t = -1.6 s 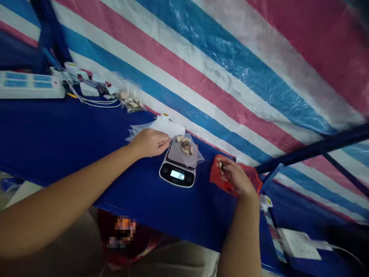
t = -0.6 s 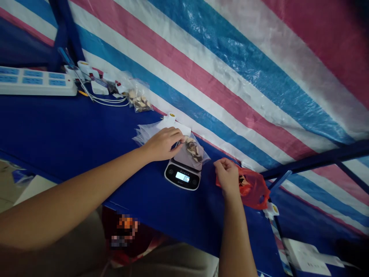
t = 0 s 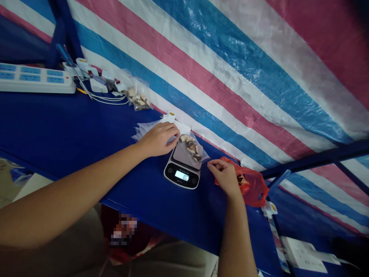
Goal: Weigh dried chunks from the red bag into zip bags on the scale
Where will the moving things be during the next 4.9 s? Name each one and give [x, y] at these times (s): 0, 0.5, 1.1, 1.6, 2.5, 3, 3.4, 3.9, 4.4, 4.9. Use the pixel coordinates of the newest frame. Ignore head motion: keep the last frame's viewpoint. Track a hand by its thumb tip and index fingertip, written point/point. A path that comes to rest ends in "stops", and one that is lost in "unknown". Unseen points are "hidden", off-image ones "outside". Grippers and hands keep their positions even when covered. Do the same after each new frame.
clear zip bag with dried chunks: [192, 150] [192, 150] [192, 150] [192, 150] [188, 133] [182, 134] [192, 155] stops
left hand: [177, 139]/[177, 140] [177, 140]/[178, 140] [177, 139]/[178, 141] [178, 141]/[180, 143] [164, 128]/[166, 130] [162, 126]/[165, 127] [162, 125]/[163, 127] [170, 132]/[167, 134] [172, 133]/[155, 142] [173, 142]/[164, 149]
right hand: [208, 164]/[208, 165] [205, 165]/[204, 165] [209, 163]/[207, 164] [211, 160]/[207, 166] [200, 113]/[205, 121] [193, 114]/[197, 124] [212, 160]/[213, 166] [209, 184]/[211, 188] [209, 184]/[210, 188] [208, 157]/[214, 157]

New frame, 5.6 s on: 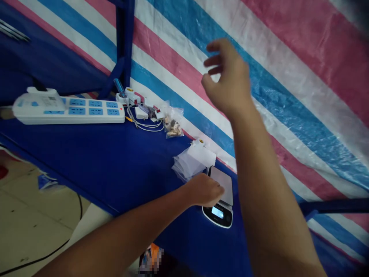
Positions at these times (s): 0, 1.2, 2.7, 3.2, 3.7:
left hand: [218, 193]/[214, 195] outside [285, 274]/outside [287, 276]/outside [282, 274]/outside
right hand: [207, 80]/[201, 56] outside [290, 240]/[284, 238] unknown

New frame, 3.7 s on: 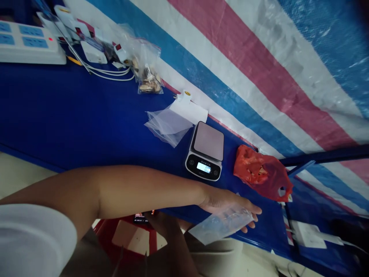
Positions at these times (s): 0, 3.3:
right hand: [143, 211]/[144, 209] [240, 164]/[244, 159]

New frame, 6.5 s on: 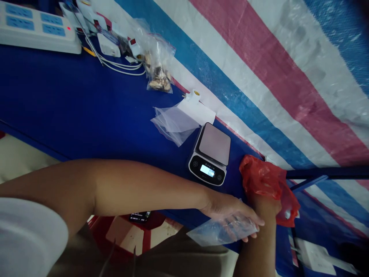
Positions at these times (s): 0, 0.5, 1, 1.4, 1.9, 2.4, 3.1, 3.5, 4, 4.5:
clear zip bag: [223, 230] [222, 230] [223, 230] [221, 230] [223, 228] [228, 214] [227, 182] [226, 176] stops
red plastic bag: [268, 185] [267, 178] [265, 178] [262, 179] [261, 176] [269, 182] [303, 204] stops
handful of dried chunks: hidden hidden hidden hidden hidden hidden [326, 150] [290, 152] [221, 182] [226, 185]
left hand: [270, 228]/[259, 232] [267, 224]/[258, 232] [267, 227]/[259, 234] [264, 225]/[260, 233] [271, 225]/[262, 228] [273, 204]/[266, 208] [281, 209]/[275, 184] [277, 192]/[274, 176] [276, 185]/[272, 172] [267, 141]/[274, 155]
right hand: [250, 177]/[263, 180] [247, 170]/[261, 168] [251, 170]/[254, 170] [258, 172]/[252, 169] [258, 173]/[257, 170] unknown

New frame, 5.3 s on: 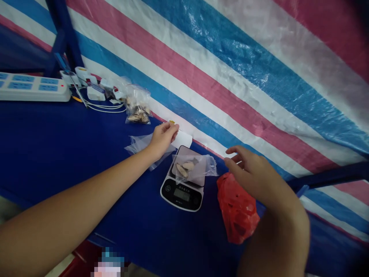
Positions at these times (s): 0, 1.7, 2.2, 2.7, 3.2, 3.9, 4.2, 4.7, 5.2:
red plastic bag: [237, 208] hidden [249, 212] [251, 220] [255, 234] stops
pinch of dried chunks: hidden hidden hidden hidden [252, 168] [207, 168] [204, 167] stops
left hand: [180, 127]/[174, 133] [179, 137]/[165, 142] [179, 139]/[165, 143] [179, 139]/[165, 144] [192, 154]/[177, 159] [200, 162]/[190, 161] [184, 134]/[176, 142] [185, 136]/[176, 126] [176, 140]/[166, 144]

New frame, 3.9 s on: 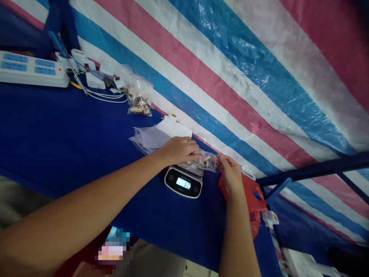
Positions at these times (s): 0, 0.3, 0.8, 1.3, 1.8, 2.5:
pinch of dried chunks: [206, 161] [203, 160] [203, 160] [203, 160] [203, 160] [198, 159]
left hand: [202, 155]/[192, 153] [188, 127]/[180, 135] [188, 129]/[180, 120] [179, 133]/[170, 136] stops
right hand: [222, 157]/[221, 157] [228, 157]/[224, 159] [222, 155]/[227, 166] unknown

